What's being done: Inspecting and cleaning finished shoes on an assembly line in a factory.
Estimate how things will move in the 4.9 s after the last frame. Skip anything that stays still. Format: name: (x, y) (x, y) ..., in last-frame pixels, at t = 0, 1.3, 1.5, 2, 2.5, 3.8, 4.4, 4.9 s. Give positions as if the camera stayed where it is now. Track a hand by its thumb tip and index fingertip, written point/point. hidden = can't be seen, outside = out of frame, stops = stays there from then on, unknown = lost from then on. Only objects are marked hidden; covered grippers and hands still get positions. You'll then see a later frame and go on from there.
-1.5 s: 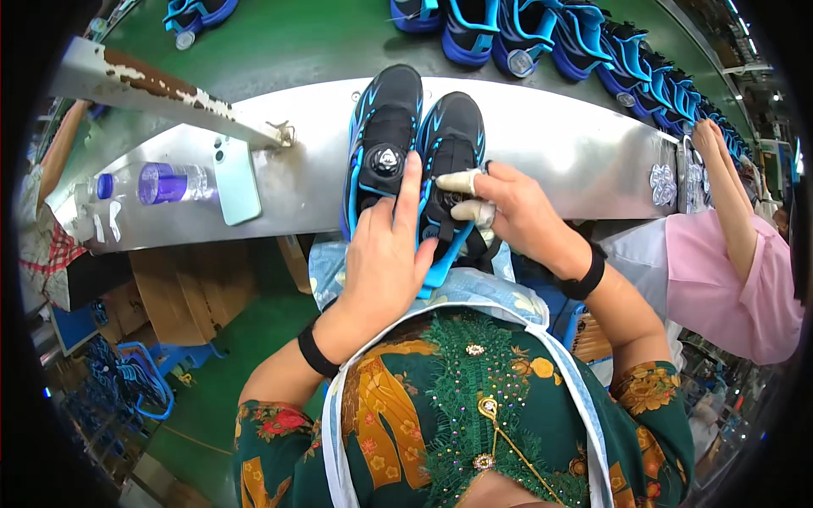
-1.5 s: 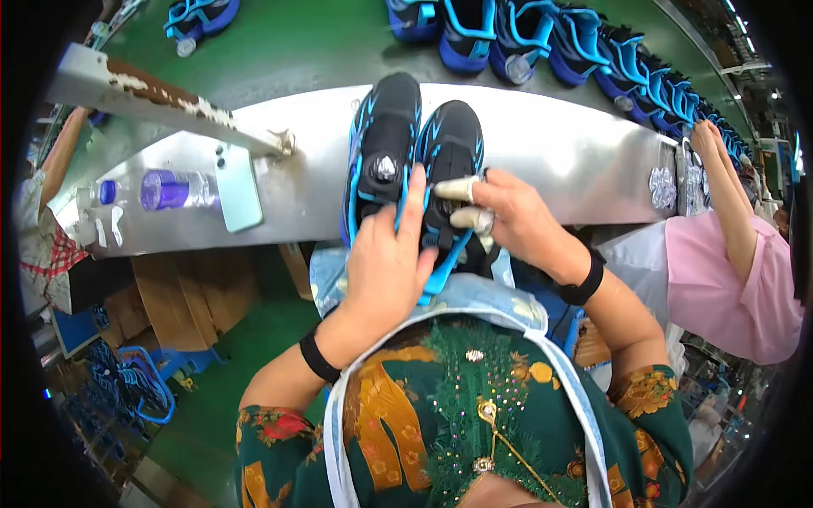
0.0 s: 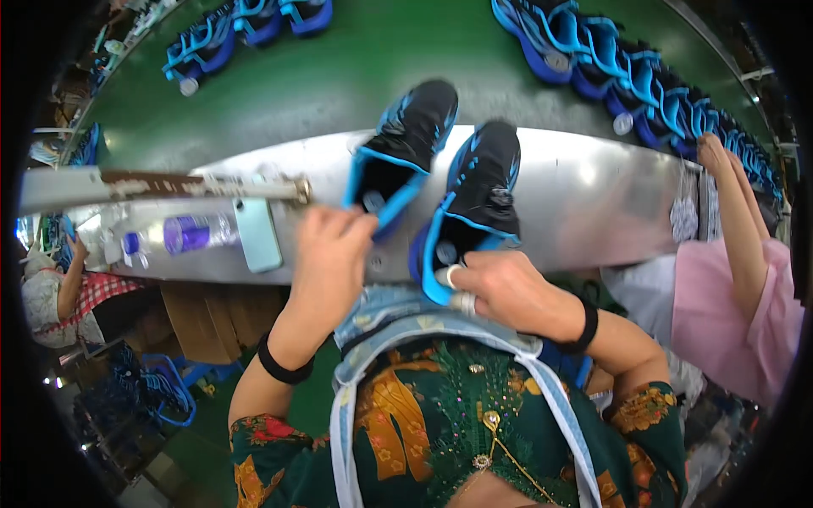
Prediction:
black and blue sneaker: (401, 152) (378, 193) (397, 198) (398, 198) (392, 232) (404, 234) stops
black and blue sneaker: (473, 210) (463, 247) (463, 247) (463, 247) (481, 232) (481, 237) stops
left hand: (374, 239)/(380, 221) (355, 188)/(349, 186) (364, 223)/(361, 225) (410, 275)/(404, 246) (412, 246)/(419, 221) (409, 270)/(431, 239) (404, 260)/(421, 227) (410, 275)/(427, 242)
right hand: (454, 302)/(456, 282) (404, 189)/(359, 156) (433, 200)/(390, 194) (445, 217)/(426, 179) (503, 251)/(500, 223) (494, 256)/(502, 228) (489, 252)/(491, 222) (483, 251)/(497, 225)

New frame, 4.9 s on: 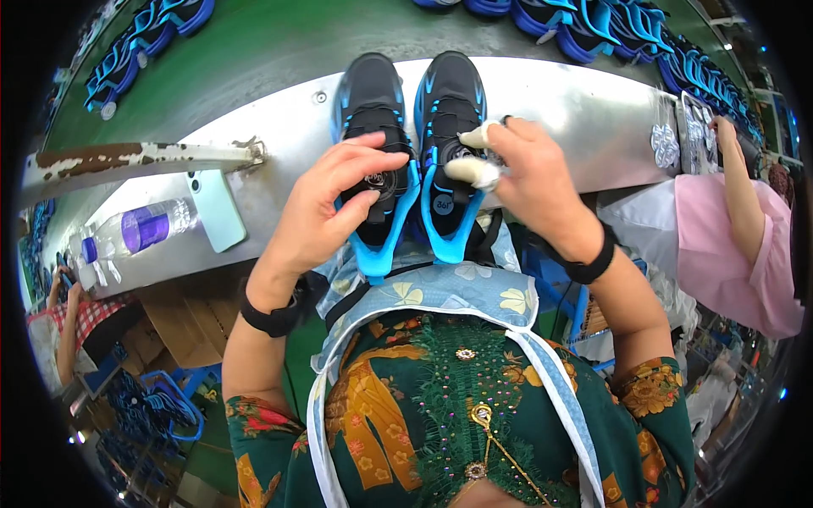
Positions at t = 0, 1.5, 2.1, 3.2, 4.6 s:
black and blue sneaker: (375, 159) (376, 160) (372, 156) outside outside
black and blue sneaker: (451, 155) (451, 162) (451, 162) outside outside
black and blue sneaker: hidden hidden hidden outside (346, 123)
black and blue sneaker: hidden hidden hidden outside (415, 173)
left hand: (381, 203)/(395, 163) (388, 209)/(390, 173) (385, 193)/(380, 154) (248, 23)/outside (401, 241)/(409, 234)
right hand: (460, 168)/(472, 137) (407, 137)/(388, 96) (403, 133)/(385, 93) (479, 22)/outside (482, 197)/(469, 179)

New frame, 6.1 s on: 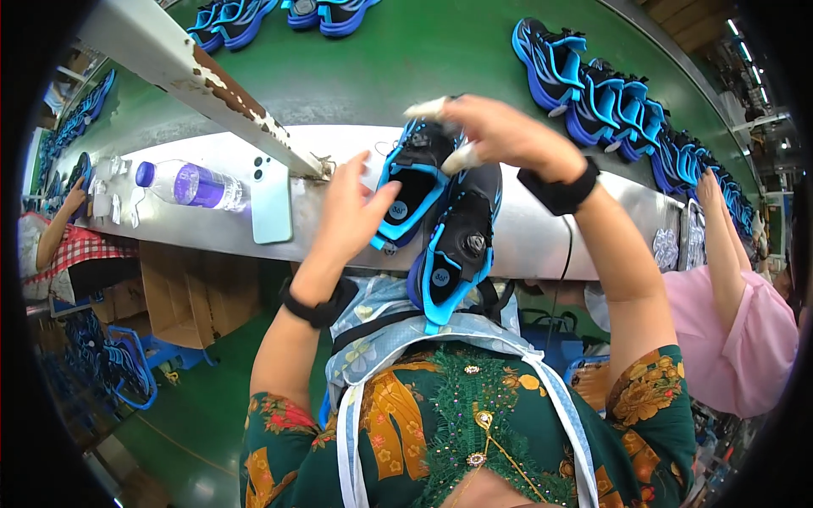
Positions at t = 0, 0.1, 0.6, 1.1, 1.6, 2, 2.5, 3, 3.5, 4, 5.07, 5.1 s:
black and blue sneaker: (413, 184) (415, 182) (414, 171) (416, 193) (426, 194) (424, 207) (420, 202) stops
left hand: (384, 180)/(373, 168) (385, 176)/(376, 167) (397, 198)/(393, 209) (418, 293)/(418, 262) (420, 230)/(425, 208) (417, 233)/(428, 209) (424, 220)/(437, 193) (423, 218)/(432, 196) (427, 217)/(433, 190) (423, 222)/(437, 188) (418, 230)/(448, 199) (418, 232)/(450, 200)
right hand: (449, 166)/(419, 117) (428, 177)/(398, 150) (441, 185)/(403, 154) (467, 267)/(442, 242) (464, 263)/(469, 238) (469, 267)/(477, 237) (464, 256)/(483, 234) (466, 259)/(479, 240) (467, 264)/(478, 232) (474, 227)/(473, 197) (448, 187)/(448, 173) (448, 186)/(449, 173)

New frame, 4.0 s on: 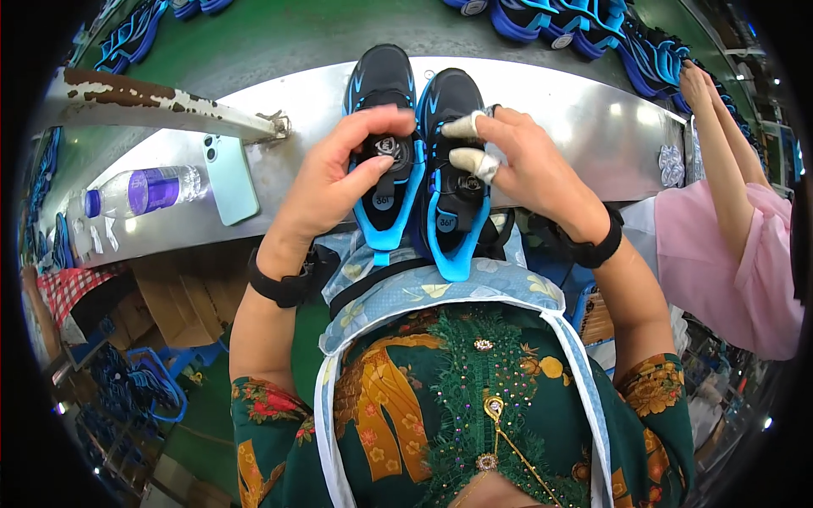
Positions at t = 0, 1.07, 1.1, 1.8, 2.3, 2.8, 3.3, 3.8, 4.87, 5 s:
black and blue sneaker: (453, 171) (451, 178) (451, 178) (451, 178) (451, 178) (451, 178) (468, 171) (461, 164) (471, 164) (469, 163)
left hand: (395, 166)/(404, 123) (391, 176)/(421, 133) (392, 178)/(424, 134) (365, 174)/(392, 177) (371, 184)/(397, 184) (381, 209)/(379, 195) (427, 237)/(433, 181) (444, 196)/(460, 204) (450, 198)/(468, 212) (453, 194)/(471, 210)
right hand: (459, 162)/(452, 127) (419, 119)/(418, 102) (420, 118)/(419, 102) (389, 180)/(369, 156) (403, 162)/(383, 127) (484, 175)/(461, 135) (475, 212)/(462, 166) (471, 183)/(470, 150) (487, 191)/(473, 157) (485, 185)/(477, 156)

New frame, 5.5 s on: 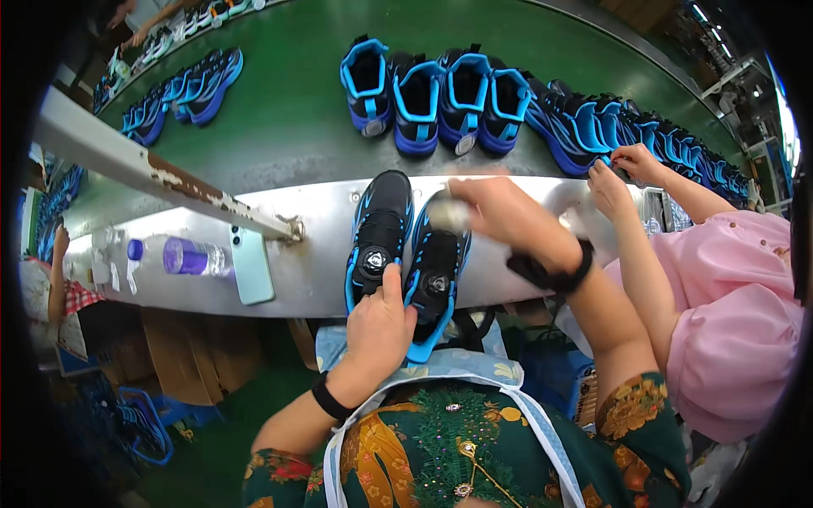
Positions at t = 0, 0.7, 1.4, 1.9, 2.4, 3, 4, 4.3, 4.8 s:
black and blue sneaker: (377, 244) (286, 35) (255, 80) stops
black and blue sneaker: (434, 273) (335, 38) (286, 82) stops
black and blue sneaker: (367, 85) (440, 77) (379, 181) (367, 205) (367, 205) (369, 234) (390, 224) (384, 238) (378, 240)
black and blue sneaker: (417, 104) (489, 89) (430, 222) (411, 246) (422, 249) (418, 276) (418, 276) (418, 276) (437, 262)
left hand: (407, 312)/(388, 255) (299, 52)/(302, 29) (348, 223)/(349, 183) (398, 309)/(403, 309) (409, 291)/(406, 299) (350, 253)/(351, 242) (386, 263)/(391, 271) (408, 314)/(400, 297) (386, 273)/(390, 250)
right hand: (441, 225)/(437, 196) (496, 103)/(484, 89) (425, 327)/(390, 295) (439, 274)/(408, 256) (442, 282)/(415, 253) (406, 237)/(362, 217) (413, 241)/(389, 226) (444, 270)/(422, 240) (440, 305)/(436, 284)

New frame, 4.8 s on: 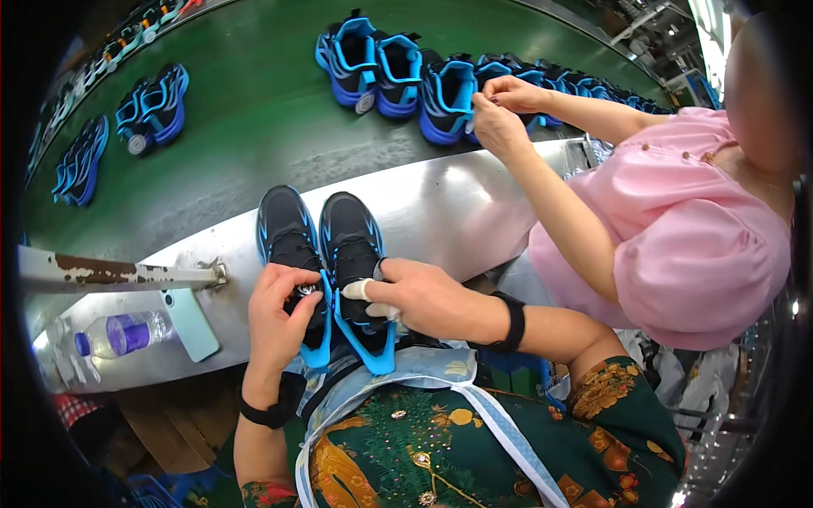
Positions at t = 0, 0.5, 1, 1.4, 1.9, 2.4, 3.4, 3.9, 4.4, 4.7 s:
black and blue sneaker: (293, 269) (297, 269) (294, 276) (295, 275) (292, 276) (294, 273) (295, 275) (290, 273) (208, 172) (174, 77)
black and blue sneaker: (357, 277) (353, 276) (355, 281) (356, 280) (353, 280) (356, 285) (356, 285) (350, 278) (279, 176) (221, 85)
left hand: (312, 299)/(309, 275) (315, 288)/(309, 264) (305, 294)/(309, 263) (309, 292)/(307, 259) (315, 288)/(312, 249) (312, 303)/(317, 261) (310, 301)/(303, 270) (320, 343)/(303, 312) (238, 227)/(225, 174) (188, 100)/(190, 73)
right hand: (375, 315)/(364, 296) (377, 317)/(360, 281) (373, 298)/(366, 264) (372, 303)/(367, 274) (362, 268)/(354, 245) (314, 246)/(300, 225) (315, 246)/(303, 227) (378, 300)/(348, 275) (389, 167)/(393, 126) (382, 140)/(395, 116)

